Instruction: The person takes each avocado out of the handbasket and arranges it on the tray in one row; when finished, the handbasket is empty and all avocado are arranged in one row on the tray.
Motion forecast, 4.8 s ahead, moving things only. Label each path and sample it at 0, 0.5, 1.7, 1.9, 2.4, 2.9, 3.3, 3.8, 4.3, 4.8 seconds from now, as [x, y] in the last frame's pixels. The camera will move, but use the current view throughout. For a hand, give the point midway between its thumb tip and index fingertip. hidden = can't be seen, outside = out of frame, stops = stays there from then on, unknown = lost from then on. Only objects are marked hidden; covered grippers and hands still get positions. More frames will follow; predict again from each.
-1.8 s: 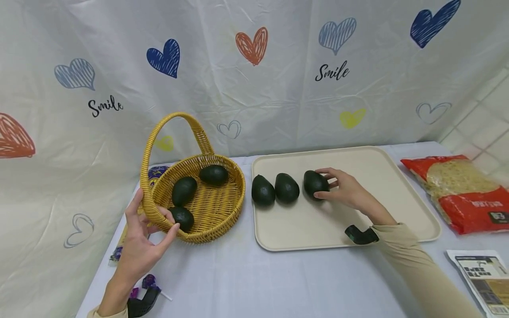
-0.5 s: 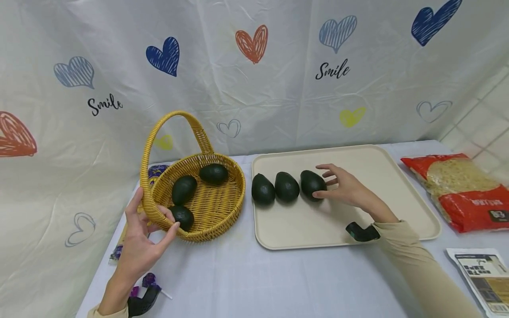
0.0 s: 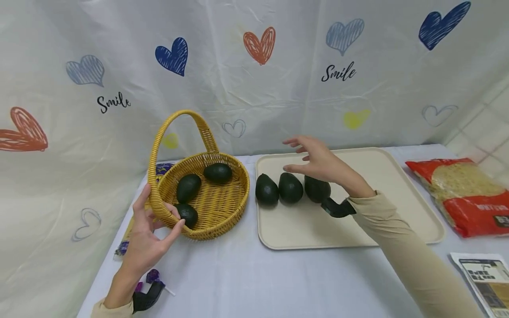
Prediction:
dark green avocado: [218, 173] [217, 172] [217, 179] [217, 182] [216, 184] [218, 189] [221, 204] [222, 205] [221, 204] [244, 177]
right hand: [291, 157] [226, 168] [217, 183] [218, 186] [216, 189] [218, 193] [221, 206] [221, 208] [219, 205] [244, 179]

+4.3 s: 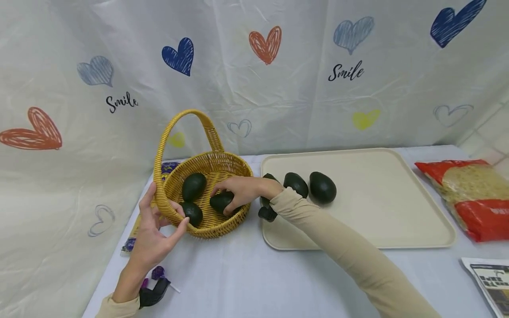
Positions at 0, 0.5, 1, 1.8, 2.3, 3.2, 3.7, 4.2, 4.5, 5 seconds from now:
dark green avocado: [225, 203] [248, 177] [332, 159] [359, 188] [354, 188] stops
right hand: [223, 205] [248, 179] [330, 158] [360, 183] [354, 183] [355, 184] [356, 182] [359, 179] [360, 173] [286, 160]

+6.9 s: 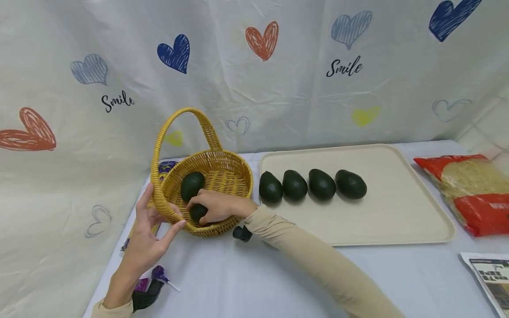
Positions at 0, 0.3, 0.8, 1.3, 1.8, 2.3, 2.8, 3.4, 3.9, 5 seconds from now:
dark green avocado: [200, 212] [215, 209] [212, 210] [234, 183] [328, 167] [392, 171] [388, 181] [382, 184] [378, 185] [376, 187]
right hand: [199, 217] [215, 213] [210, 214] [233, 186] [325, 170] [389, 171] [386, 177] stops

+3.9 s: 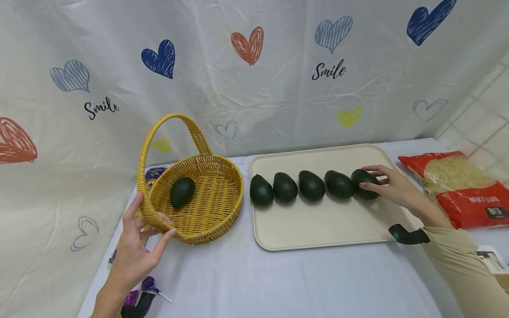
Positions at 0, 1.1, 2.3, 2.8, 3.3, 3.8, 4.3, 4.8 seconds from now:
dark green avocado: [182, 192] [182, 192] [182, 192] [180, 193] [179, 195] [180, 195] [194, 202] [199, 203]
right hand: [369, 176] [371, 176] [227, 174] [185, 193] [181, 198] [184, 196] [192, 205] [197, 206]

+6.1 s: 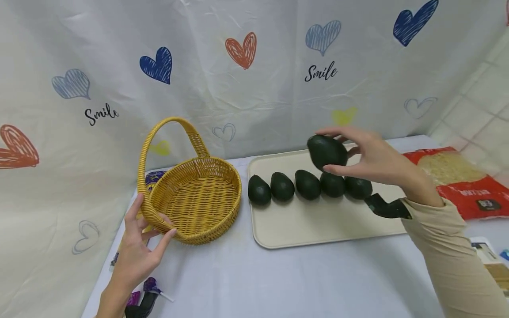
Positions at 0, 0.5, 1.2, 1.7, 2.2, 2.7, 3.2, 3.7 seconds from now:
dark green avocado: [327, 153] [394, 163] [386, 182] stops
right hand: [329, 152] [397, 158] [391, 172] [389, 172] [387, 175] [390, 174] [396, 163] [381, 157]

